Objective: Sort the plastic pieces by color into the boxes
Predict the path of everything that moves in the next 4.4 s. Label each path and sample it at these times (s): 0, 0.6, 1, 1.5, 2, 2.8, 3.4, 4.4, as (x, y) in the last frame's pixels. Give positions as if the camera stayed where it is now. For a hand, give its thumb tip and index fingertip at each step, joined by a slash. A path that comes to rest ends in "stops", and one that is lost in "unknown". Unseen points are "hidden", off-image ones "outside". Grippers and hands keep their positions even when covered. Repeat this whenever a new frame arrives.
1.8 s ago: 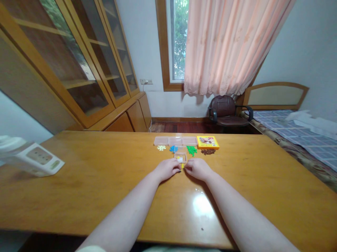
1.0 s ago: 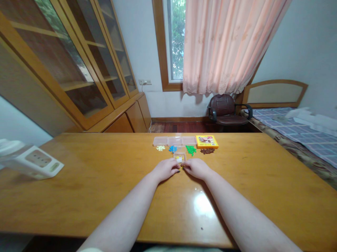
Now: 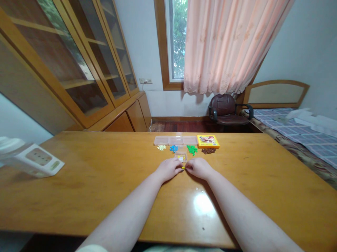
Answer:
small clear plastic box: (181, 159) (180, 158) (180, 158) (181, 159) (182, 158) (180, 158) hidden (140, 143)
bright yellow plastic piece: (183, 168) (181, 159) (181, 159) hidden hidden hidden hidden hidden
left hand: (182, 170)/(182, 168) (178, 160)/(178, 153) (177, 161)/(173, 144) (177, 161)/(180, 157) (180, 167)/(184, 159) (181, 170)/(182, 160) (161, 162)/(154, 153) (162, 143)/(164, 138)
right hand: (187, 168)/(187, 170) (186, 161)/(186, 162) (187, 159)/(188, 146) (187, 162)/(184, 157) (185, 164)/(182, 158) (185, 164)/(181, 161) (186, 163)/(184, 165) (187, 163)/(185, 165)

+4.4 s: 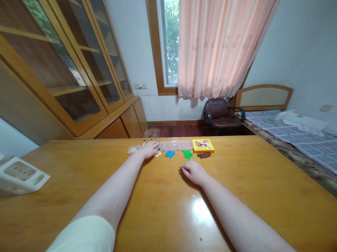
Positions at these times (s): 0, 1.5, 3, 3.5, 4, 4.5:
pinkish translucent hinged box: (156, 146) (177, 170) (175, 165) stops
left hand: (157, 149)/(159, 144) (173, 178)/(174, 162) (176, 166)/(173, 159) stops
right hand: (182, 169)/(181, 172) (181, 178)/(179, 161) (180, 167)/(180, 167) (181, 166)/(180, 166) (180, 166)/(180, 166) (182, 164)/(182, 164)

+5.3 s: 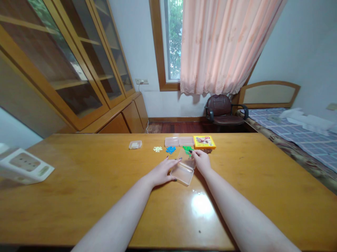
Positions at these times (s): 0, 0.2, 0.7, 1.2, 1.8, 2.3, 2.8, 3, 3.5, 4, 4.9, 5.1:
pinkish translucent hinged box: (183, 172) (183, 171) (176, 162) (176, 159) (176, 159) (175, 159) (177, 159) (179, 158) (177, 160) stops
left hand: (176, 180)/(181, 160) (177, 180)/(182, 162) (173, 168)/(173, 153) (162, 153)/(160, 147) (163, 160)/(164, 150) (174, 193)/(172, 174) (188, 189)/(185, 170) (177, 165)/(177, 153) (171, 171)/(173, 171) (171, 173)/(173, 174) stops
right hand: (192, 151)/(191, 157) (191, 152)/(191, 158) (181, 164)/(181, 161) (181, 164)/(182, 165) (180, 164)/(181, 165) (180, 164)/(180, 165) (182, 164)/(181, 165) (182, 164)/(181, 165) (183, 170)/(183, 172) (184, 165)/(182, 165) (183, 174)/(181, 176) (183, 173)/(182, 175)

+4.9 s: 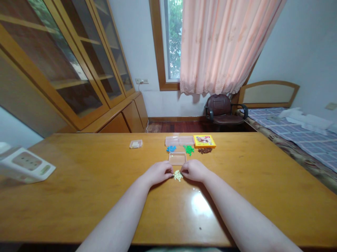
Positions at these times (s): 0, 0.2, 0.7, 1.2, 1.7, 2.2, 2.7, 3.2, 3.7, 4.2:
left hand: (172, 175)/(172, 175) (171, 174)/(172, 175) (171, 173)/(171, 174) (169, 169)/(171, 168) (169, 169)/(171, 170) (171, 167)/(171, 168) (172, 165)/(175, 163) (173, 172)/(175, 173) (174, 169)/(174, 170) (171, 161)/(172, 161)
right hand: (184, 172)/(181, 174) (184, 172)/(182, 173) (184, 170)/(183, 172) (188, 171)/(185, 171) (184, 171)/(185, 173) (184, 159)/(182, 158) (182, 171)/(176, 171) (183, 171)/(180, 172) (185, 161)/(182, 158) (181, 171)/(176, 171)

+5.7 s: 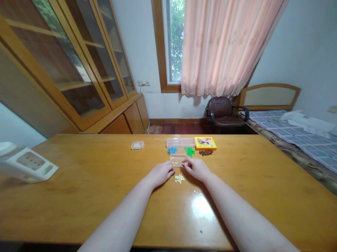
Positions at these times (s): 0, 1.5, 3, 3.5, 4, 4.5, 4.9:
right hand: (185, 166)/(183, 163) (183, 173)/(182, 175) (184, 171)/(181, 171) (186, 174)/(180, 174) (185, 175)/(178, 175) (183, 173)/(181, 175) (185, 164)/(183, 164)

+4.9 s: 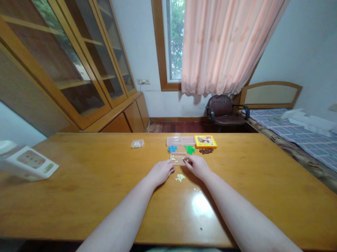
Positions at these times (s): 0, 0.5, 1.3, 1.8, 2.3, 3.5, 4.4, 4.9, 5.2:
left hand: (173, 170)/(173, 171) (173, 163)/(174, 162) (173, 169)/(173, 170) (176, 173)/(177, 174) (175, 174)/(177, 174) (176, 178)/(176, 178) (175, 178)/(175, 179) (172, 166)/(173, 167) (173, 178)/(174, 177)
right hand: (185, 162)/(184, 162) (184, 168)/(182, 169) (182, 174)/(181, 176) (181, 174)/(181, 175) (183, 172)/(183, 174) stops

